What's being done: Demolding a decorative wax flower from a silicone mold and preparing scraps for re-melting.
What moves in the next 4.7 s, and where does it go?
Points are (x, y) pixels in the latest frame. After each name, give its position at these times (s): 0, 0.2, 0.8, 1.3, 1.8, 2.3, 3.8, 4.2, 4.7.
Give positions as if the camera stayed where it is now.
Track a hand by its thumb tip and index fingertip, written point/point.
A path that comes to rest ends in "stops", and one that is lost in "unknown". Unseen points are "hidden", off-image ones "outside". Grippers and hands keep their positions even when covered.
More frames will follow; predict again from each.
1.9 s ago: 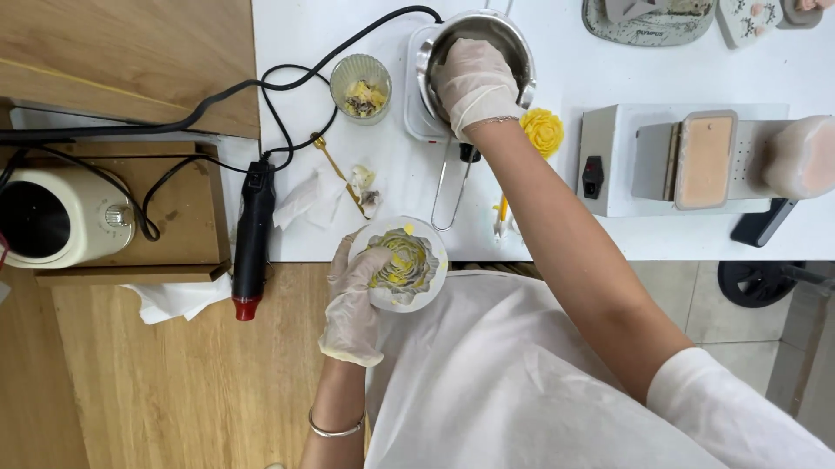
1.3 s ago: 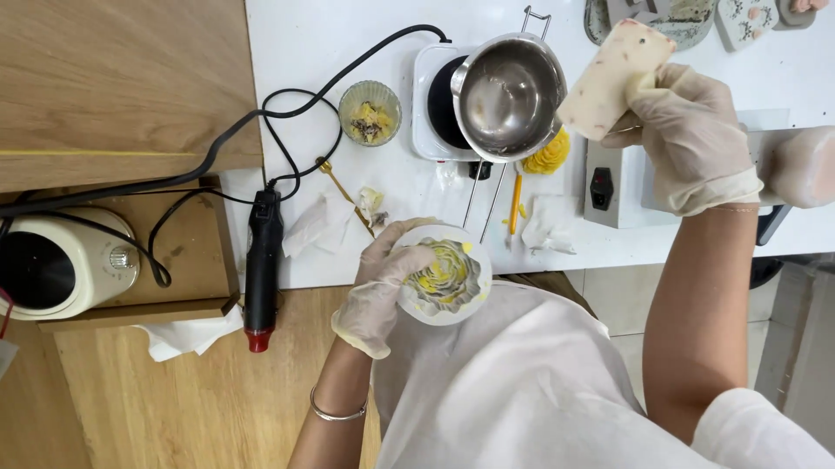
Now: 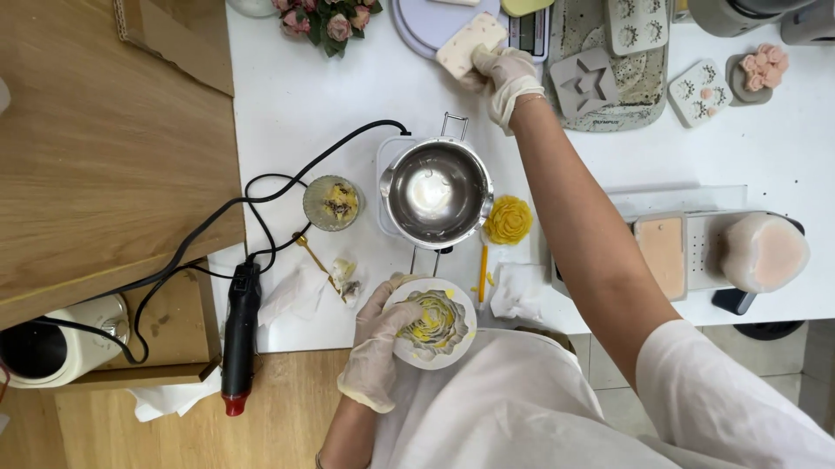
round silicone flower mold: (431, 323) (399, 311) (371, 260) (388, 228) (407, 240) (411, 244) (403, 241) (408, 245) (415, 249)
yellow-handled scraper tool: (483, 274) (483, 274) (485, 243) (526, 226) (451, 202) (438, 208) (427, 210) (432, 208) (438, 209)
left hand: (416, 309)/(413, 279) (385, 303)/(375, 266) (352, 271)/(336, 239) (346, 226)/(362, 203) (384, 220)/(396, 215) (386, 216)/(398, 227) (384, 211)/(392, 229) (387, 213)/(393, 226) (397, 213)/(396, 229)
right hand: (479, 43)/(477, 49) (487, 42)/(481, 54) (469, 248)/(493, 257) (509, 256)/(501, 243) (455, 230)/(445, 208) (457, 236)/(432, 206) (441, 240)/(427, 215) (449, 230)/(423, 215) (443, 231)/(435, 218)

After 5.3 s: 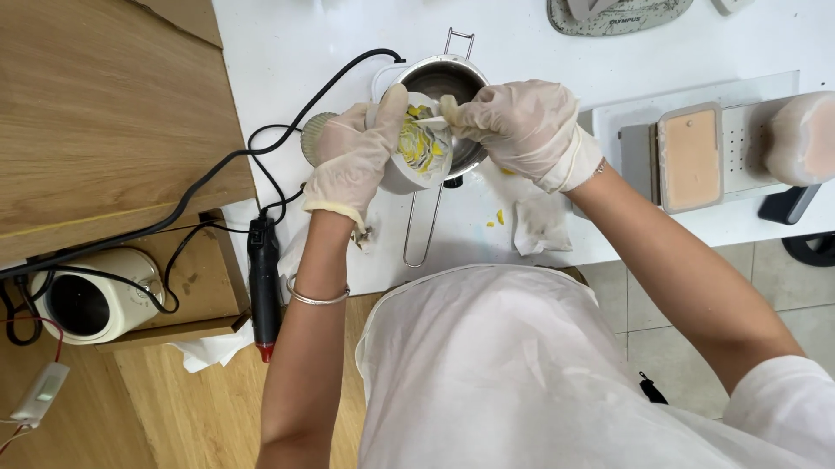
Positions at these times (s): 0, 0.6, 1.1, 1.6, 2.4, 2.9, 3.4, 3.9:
round silicone flower mold: (416, 141) (415, 136) (415, 142) (410, 152) (408, 132) (403, 124) (400, 127) (394, 129)
left hand: (405, 93)/(400, 125) (397, 85)/(391, 121) (410, 88)/(391, 127) (425, 92)/(384, 130) (417, 91)/(386, 109) (417, 97)/(392, 108) (411, 114)/(377, 105) (380, 112)/(365, 107)
right hand: (456, 124)/(450, 115) (462, 118)/(446, 90) (449, 122)/(436, 97) (468, 129)/(444, 99) (471, 128)/(441, 98) (451, 148)/(446, 146) (434, 137)/(444, 139) (432, 130)/(434, 136)

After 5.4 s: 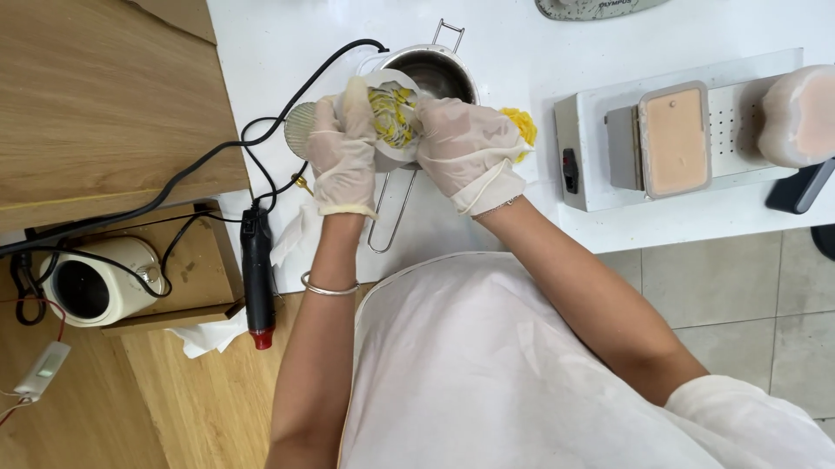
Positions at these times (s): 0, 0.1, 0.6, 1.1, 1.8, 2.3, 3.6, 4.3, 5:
round silicone flower mold: (389, 117) (383, 114) (383, 108) (387, 110) (385, 112) (386, 114) (413, 92) (413, 85) (412, 79)
yellow-handled scraper tool: (417, 115) (414, 113) (417, 136) (415, 133) (411, 128) (410, 128) (444, 100) stops
left hand: (365, 91)/(358, 108) (356, 85)/(354, 105) (379, 84)/(351, 91) (378, 95)/(350, 96) (376, 90)/(352, 100) (372, 86)/(352, 105) (442, 61)/(387, 67) stops
right hand: (426, 129)/(423, 120) (421, 124)/(422, 119) (419, 135)/(426, 143) (421, 140)/(424, 132) (420, 143)/(422, 137) (412, 130)/(415, 122) (457, 110)/(455, 92) (460, 109)/(456, 100) (452, 116)/(456, 99)

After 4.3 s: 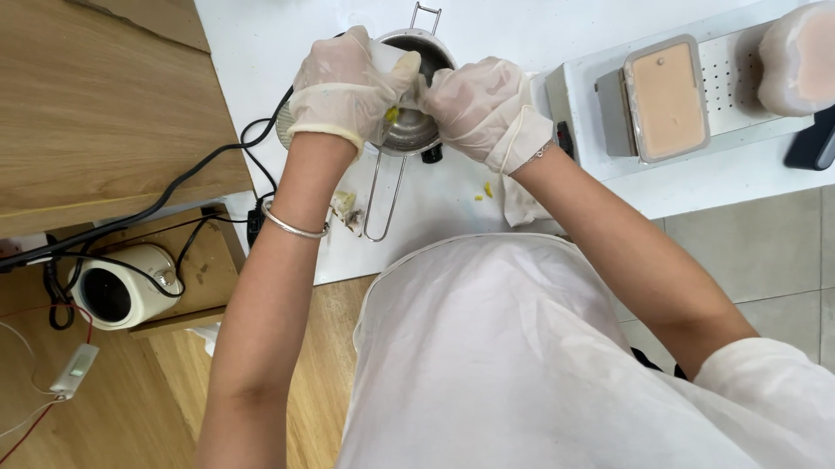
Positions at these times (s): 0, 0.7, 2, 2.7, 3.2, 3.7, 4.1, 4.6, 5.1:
round silicone flower mold: (390, 78) (388, 72) (388, 56) (388, 49) (385, 43) (364, 50) (361, 41) (363, 33) (377, 43)
yellow-handled scraper tool: (423, 94) (421, 91) (427, 76) (425, 80) (427, 74) (420, 64) (420, 63) (405, 91) (428, 69)
left hand: (416, 60)/(362, 65) (416, 55)/(360, 65) (424, 54)/(364, 43) (421, 42)/(366, 36) (416, 50)/(363, 4) (392, 18)/(344, 45) (395, 19)/(340, 34) (394, 35)/outside (403, 55)/outside
right hand: (441, 99)/(436, 91) (435, 107)/(437, 90) (440, 87)/(442, 86) (441, 88)/(432, 78) (440, 81)/(430, 73) (441, 69)/(424, 26) (442, 72)/(414, 33) (410, 85)/(404, 67) (434, 68)/(438, 62)

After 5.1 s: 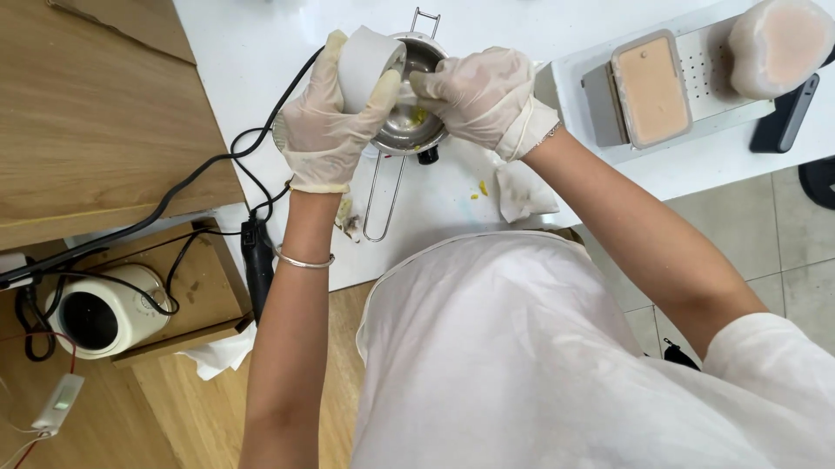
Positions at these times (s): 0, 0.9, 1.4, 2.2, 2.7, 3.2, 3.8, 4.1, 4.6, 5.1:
round silicone flower mold: (368, 70) (363, 75) (374, 67) (374, 72) (373, 69) (379, 71) (382, 67) (398, 69) (379, 57) (387, 64)
yellow-handled scraper tool: (417, 91) (416, 82) (417, 85) (419, 89) (406, 92) (417, 93) (419, 91) (432, 91) (443, 90) (493, 78)
left hand: (393, 78)/(341, 30) (370, 62)/(341, 37) (393, 62)/(350, 35) (384, 55)/(361, 38) (384, 62)/(351, 32) (385, 66)/(350, 29) (397, 71)/(350, 17) (415, 90)/(363, 26) (404, 78)/(351, 20) (407, 73)/(353, 23)
right hand: (424, 89)/(426, 84) (426, 87)/(425, 79) (428, 90)/(431, 90) (422, 90)/(429, 82) (412, 90)/(421, 85) (436, 91)/(436, 87) (437, 100)/(427, 89) (431, 94)/(431, 86) (448, 84)/(462, 81) (503, 66)/(536, 69)

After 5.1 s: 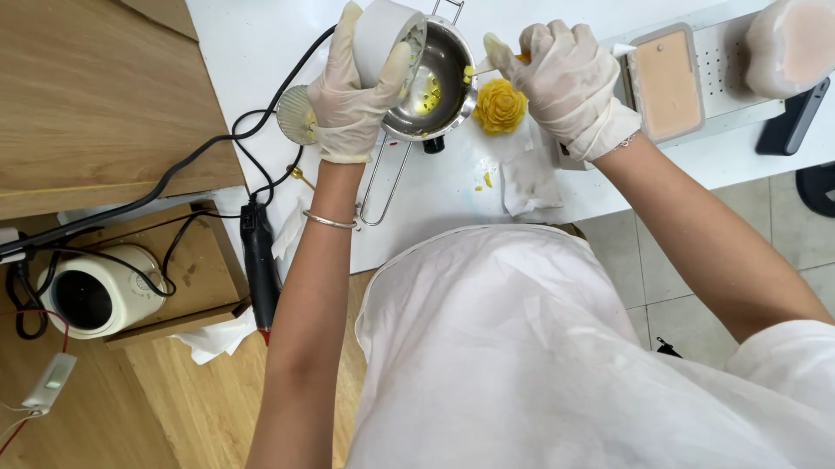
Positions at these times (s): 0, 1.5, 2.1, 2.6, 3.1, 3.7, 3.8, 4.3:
round silicone flower mold: (388, 48) (350, 29) (362, 19) (355, 24) (356, 26) (359, 52) (360, 53) (370, 67)
yellow-handled scraper tool: (493, 65) hidden hidden hidden hidden (385, 56) (383, 56) (387, 82)
left hand: (407, 59)/(352, 6) (282, 12)/(315, 7) (290, 2)/outside (286, 3)/outside (294, 8)/outside (348, 40)/(329, 22) (349, 35)/(331, 23) (335, 38)/(333, 34)

